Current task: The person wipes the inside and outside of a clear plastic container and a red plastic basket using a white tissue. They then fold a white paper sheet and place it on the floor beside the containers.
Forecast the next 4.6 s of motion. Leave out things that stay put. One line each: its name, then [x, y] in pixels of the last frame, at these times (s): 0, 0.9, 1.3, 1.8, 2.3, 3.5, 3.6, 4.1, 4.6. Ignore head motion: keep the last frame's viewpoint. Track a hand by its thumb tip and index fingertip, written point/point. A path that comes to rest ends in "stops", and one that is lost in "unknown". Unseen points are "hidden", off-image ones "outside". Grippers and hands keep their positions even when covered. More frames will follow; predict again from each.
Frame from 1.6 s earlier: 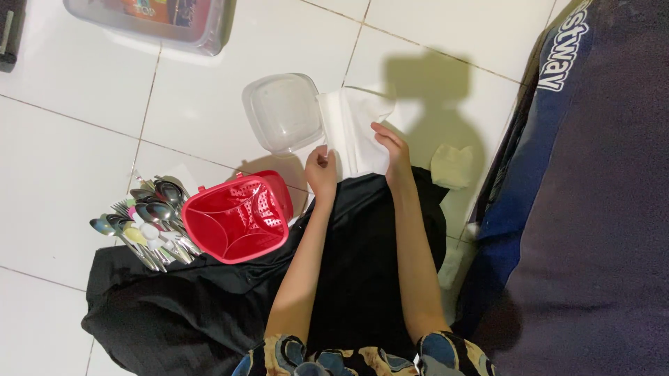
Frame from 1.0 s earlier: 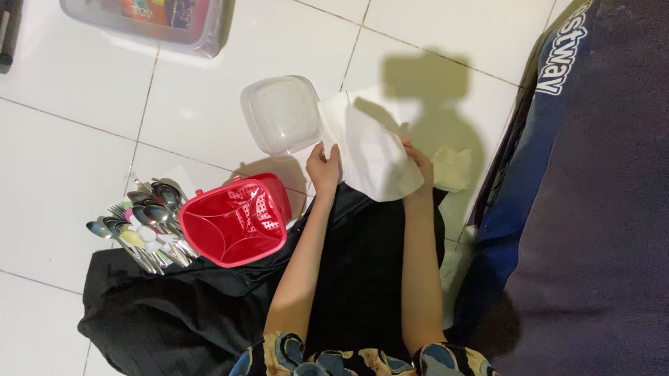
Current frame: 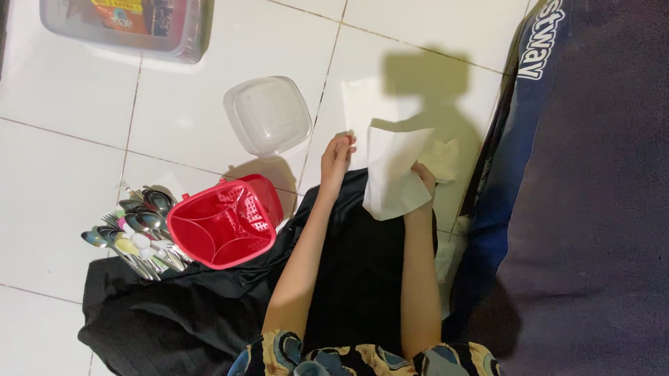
white tissue sheet: [395, 172] [361, 211] [319, 238] [256, 280] [232, 290] [236, 307] [246, 302] [256, 322] [221, 297]
left hand: [346, 140]/[352, 140] [330, 213]/[313, 179] [288, 260]/[275, 227] [225, 317]/[194, 282] [192, 335]/[157, 304] [206, 330]/[165, 298] [204, 322]/[165, 297] [219, 314]/[217, 312] [183, 304]/[180, 302]
right hand: [408, 166]/[403, 155] [398, 197]/[398, 180] [370, 234]/[369, 210] [318, 263]/[305, 241] [299, 262]/[285, 239] [270, 297]/[257, 264] [269, 305]/[254, 273] [267, 318]/[249, 274] [278, 273]/[269, 259]

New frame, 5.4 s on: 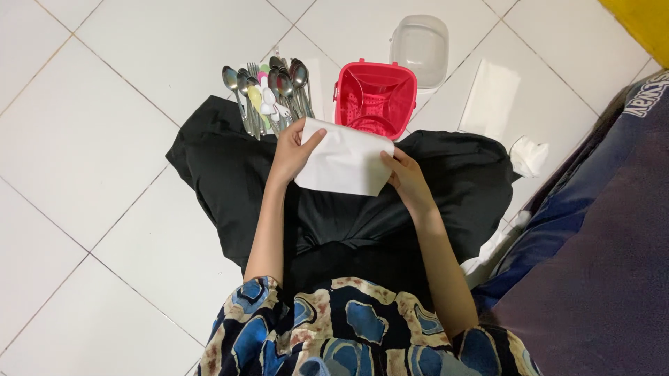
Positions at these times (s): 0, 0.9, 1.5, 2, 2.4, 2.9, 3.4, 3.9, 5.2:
white tissue sheet: [344, 158] [364, 140] [357, 147] [344, 144] [339, 147] [351, 160] [368, 143] [362, 145] [256, 182]
left hand: [323, 131]/[322, 128] [304, 129]/[318, 135] [326, 133]/[325, 126] [322, 131]/[318, 114] [318, 131]/[320, 127] [319, 131]/[321, 127] [337, 125]/[338, 120] [319, 127]/[323, 123] [197, 177]/[189, 176]
right hand: [381, 153]/[381, 145] [402, 142]/[392, 151] [404, 149]/[379, 141] [364, 159]/[371, 140] [367, 158]/[374, 142] [393, 148]/[391, 147] [406, 124]/[407, 125] [399, 130]/[399, 130] [263, 149]/[264, 149]

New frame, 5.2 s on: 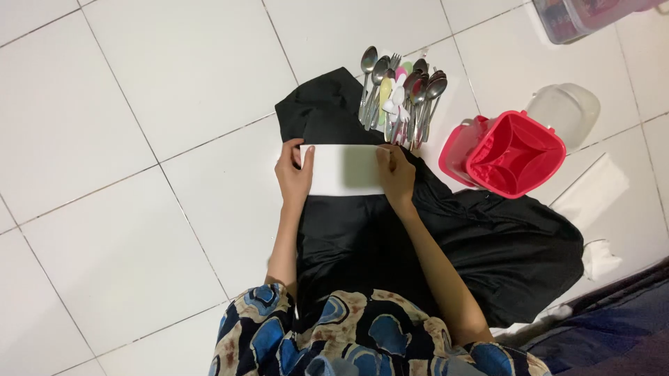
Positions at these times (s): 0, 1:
white tissue sheet: [344, 169] [328, 176]
left hand: [310, 148]/[303, 143] [401, 116]/[400, 121]
right hand: [383, 150]/[380, 148] [410, 127]/[416, 128]

